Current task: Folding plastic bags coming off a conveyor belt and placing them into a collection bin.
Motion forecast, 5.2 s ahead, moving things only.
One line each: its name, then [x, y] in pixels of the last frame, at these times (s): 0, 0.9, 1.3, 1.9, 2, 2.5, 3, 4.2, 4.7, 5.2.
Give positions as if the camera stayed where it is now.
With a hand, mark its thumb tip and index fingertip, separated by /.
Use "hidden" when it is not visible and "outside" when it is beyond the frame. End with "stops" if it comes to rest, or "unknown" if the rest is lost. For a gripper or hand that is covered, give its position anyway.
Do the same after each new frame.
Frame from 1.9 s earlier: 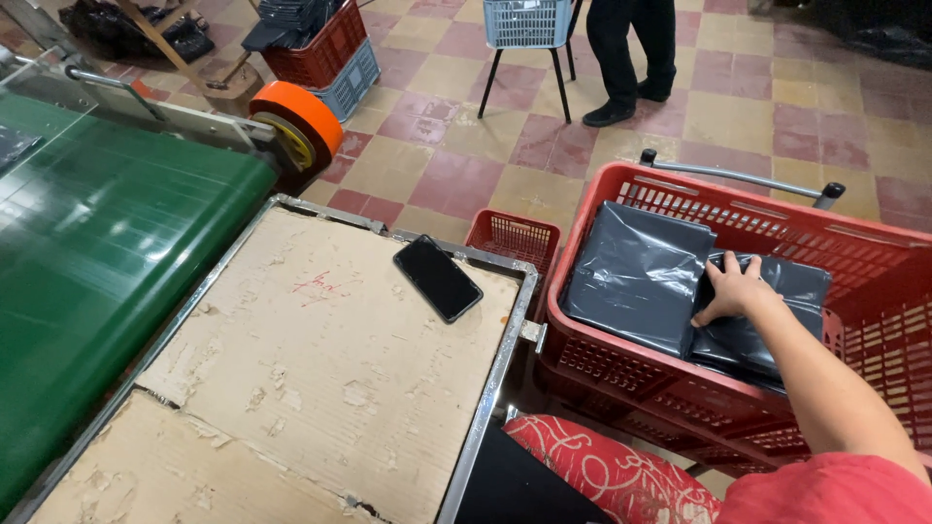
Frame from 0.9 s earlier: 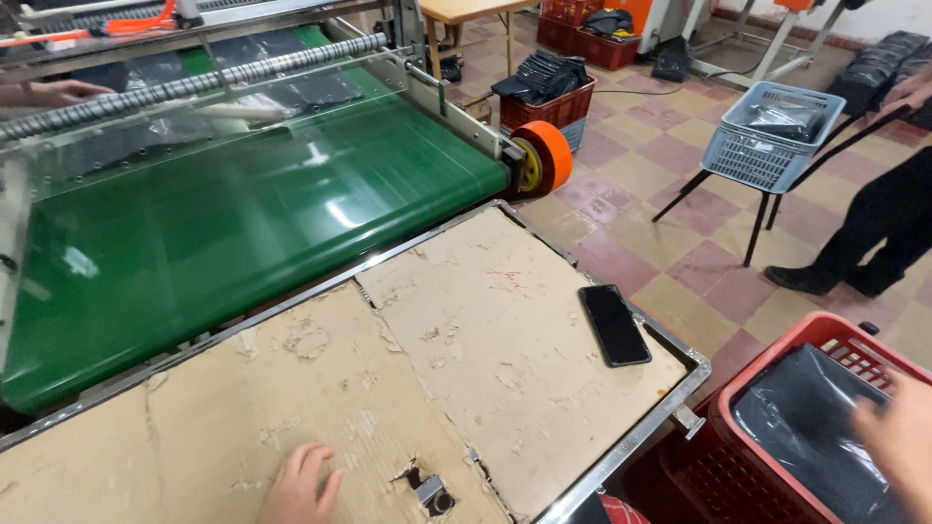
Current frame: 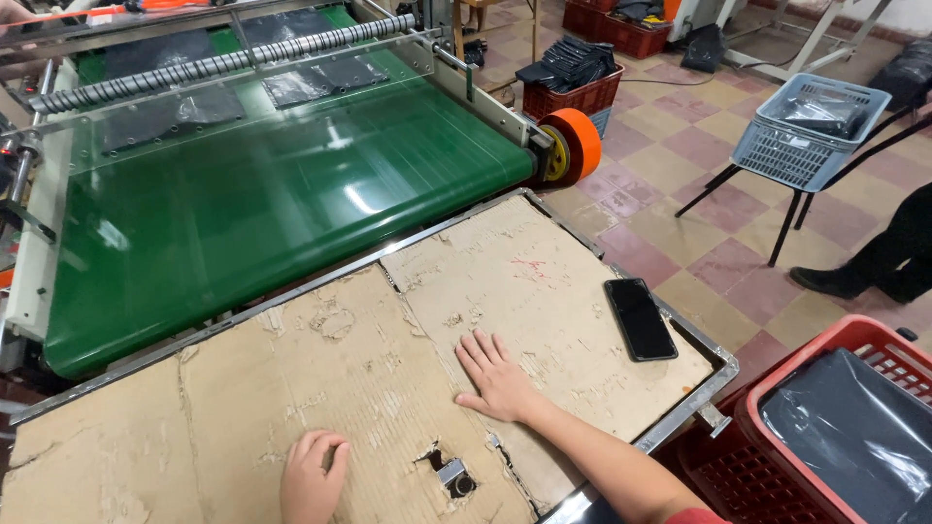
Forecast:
black plastic bag bundle: [169, 96] [169, 96] [169, 96] [195, 251] [195, 274] outside [240, 496] [260, 442] [257, 438] [272, 507]
black plastic bag bundle: [309, 61] [309, 61] [309, 61] [409, 179] [420, 195] [462, 325] stops
left hand: [343, 446]/[346, 448] [256, 331]/[268, 333] [227, 315]/[256, 311] [209, 356]/[223, 360] [206, 386]/[215, 394] outside [77, 514]/[74, 490] [348, 431]/[321, 400] [219, 424]/[246, 403] outside/[150, 504]
right hand: [454, 400]/[456, 346] [439, 304]/[441, 291] [419, 255]/[433, 247] [457, 251]/[462, 261] [485, 278]/[491, 291] outside/[377, 472] [373, 385]/[374, 386] [345, 329]/[368, 311] [280, 328]/[275, 319] [396, 447]/[396, 447]

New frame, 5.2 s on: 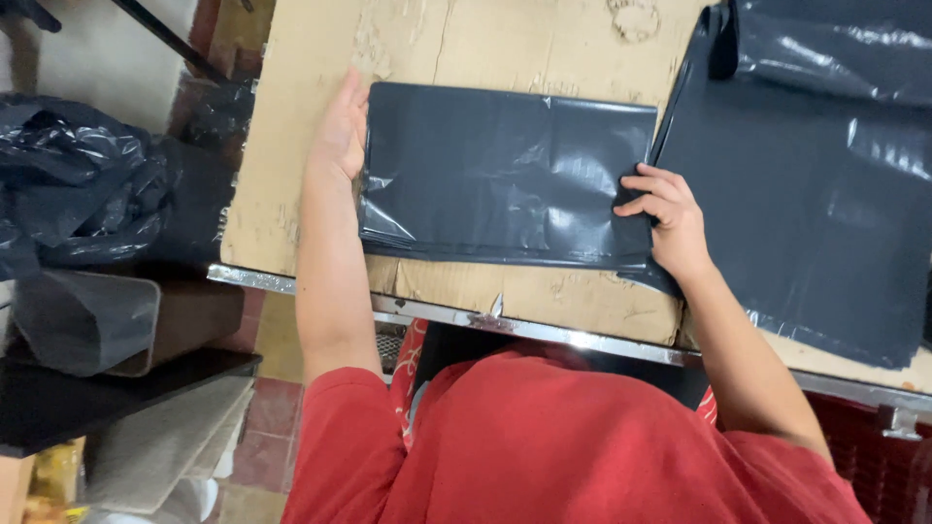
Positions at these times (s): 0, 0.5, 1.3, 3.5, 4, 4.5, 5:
black plastic bag bundle: [507, 175] [528, 180] [535, 219] [421, 211] stops
black plastic bag bundle: [808, 175] [808, 175] [808, 175] outside [796, 173] [754, 154] [764, 145]
left hand: [354, 71]/[393, 84] [409, 257]/[410, 231] [443, 173]/[457, 188] unknown
right hand: [619, 213]/[618, 212] [651, 232]/[632, 233] [573, 276]/[558, 271] outside outside outside/[929, 117] outside

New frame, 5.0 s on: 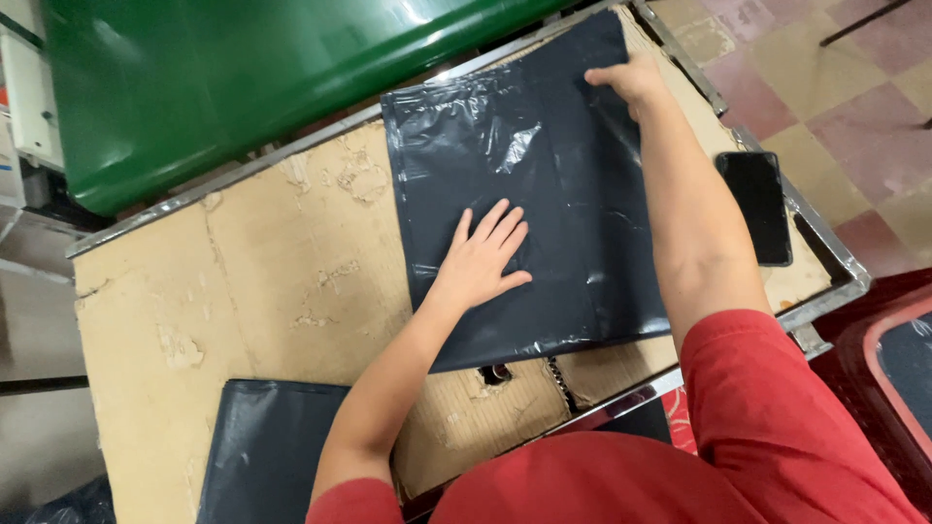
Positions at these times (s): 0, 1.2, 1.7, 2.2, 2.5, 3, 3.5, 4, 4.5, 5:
black plastic bag bundle: [524, 211] [555, 277] [549, 278] [600, 287] [607, 276] [611, 285] [347, 435] [304, 458] [330, 488] [658, 470]
left hand: [530, 275]/[524, 225] [548, 270]/[545, 228] [466, 373]/[463, 359] [517, 233]/[544, 286] [531, 268]/[518, 258] [550, 245]/[532, 243] [239, 474]/[214, 480] [226, 439]/[219, 469] [291, 435]/[275, 414] [636, 475]/[605, 426]
right hand: [584, 77]/[601, 67] [520, 250]/[517, 216] [542, 357]/[529, 304] [636, 359]/[623, 352] [668, 320]/[656, 324] [645, 336]/[649, 312] [440, 410]/[439, 374] [365, 473]/[369, 442] [379, 480]/[374, 384] [683, 479]/[693, 416]

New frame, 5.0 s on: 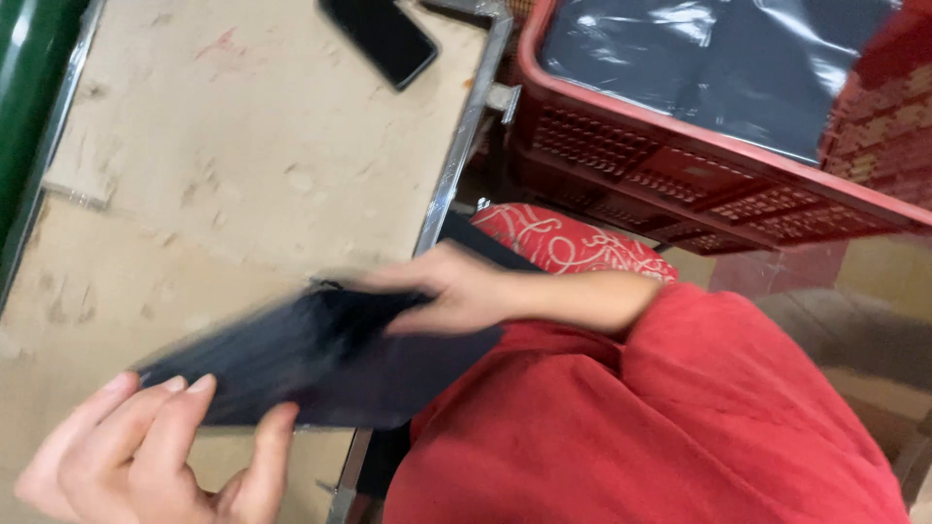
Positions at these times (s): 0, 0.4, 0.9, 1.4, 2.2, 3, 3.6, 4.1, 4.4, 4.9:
black plastic bag bundle: [328, 357] [824, 58] [791, 60] [792, 43] [760, 60] [760, 60] hidden hidden hidden hidden
left hand: [281, 388]/[196, 386] [395, 278]/[377, 244] [386, 286]/[370, 258] [361, 308]/[341, 276] [314, 317]/[295, 298] [212, 386]/[207, 381] [209, 388]/[211, 387] [199, 393]/[205, 389] [155, 386]/[164, 403] outside
right hand: [391, 332]/[353, 282] [891, 38]/[910, 23] [820, 62]/[829, 57] [709, 50]/outside [706, 38]/outside [205, 310]/[190, 274] [224, 307]/[195, 279] [217, 307]/[186, 279] [210, 284]/[174, 263] [71, 160]/[75, 139]

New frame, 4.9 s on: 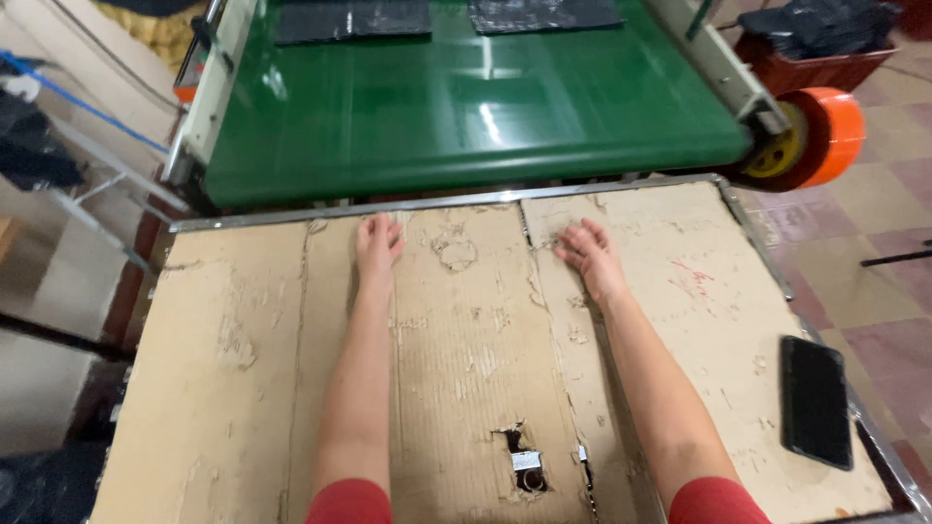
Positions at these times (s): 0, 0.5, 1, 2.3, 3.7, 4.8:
black plastic bag bundle: [354, 17] [354, 17] [243, 343] [337, 374] [327, 456] [413, 448]
black plastic bag bundle: [545, 13] [545, 13] [612, 260] [641, 330] stops
left hand: [381, 212]/[377, 217] [317, 210]/[353, 208] [282, 400]/[290, 385] [257, 485]/[220, 481] [230, 394]/[219, 377] [304, 443]/[305, 443]
right hand: [577, 229]/[582, 218] [607, 187]/[591, 195] [648, 399]/[618, 422] [453, 348]/[463, 329] [528, 440]/[484, 432] [499, 470]/[482, 462]

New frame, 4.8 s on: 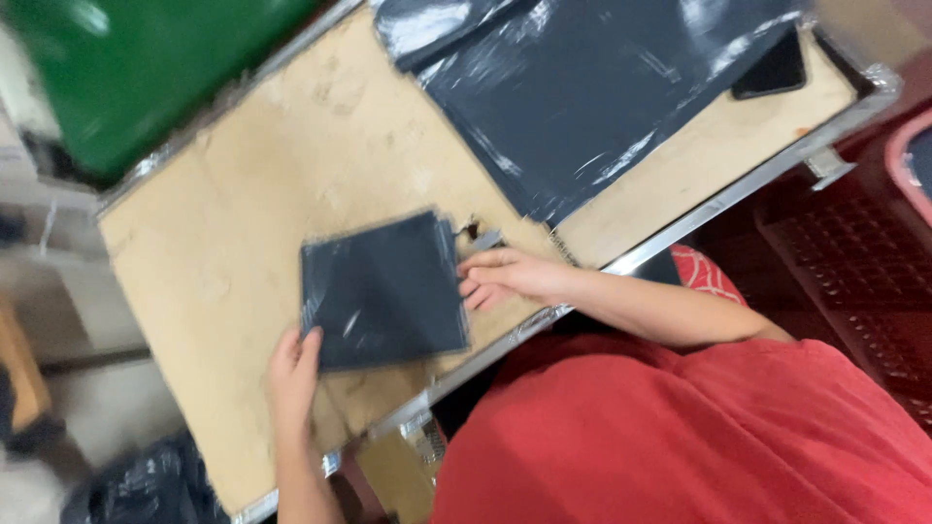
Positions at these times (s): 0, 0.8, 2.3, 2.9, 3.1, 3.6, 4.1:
black plastic bag bundle: [382, 291] [336, 341] stops
black plastic bag bundle: [582, 80] [549, 42] [597, 219] [516, 125] [522, 125] [518, 125] [551, 160]
left hand: [313, 333]/[317, 334] [540, 211]/[536, 151] [488, 391]/[502, 348] [406, 149]/[387, 133] [405, 143]/[385, 136] [568, 170]/[557, 113] [370, 138]/[436, 120]
right hand: [470, 272]/[458, 274] [647, 11]/outside [863, 147]/[879, 131] outside outside outside [684, 87]/[682, 84]

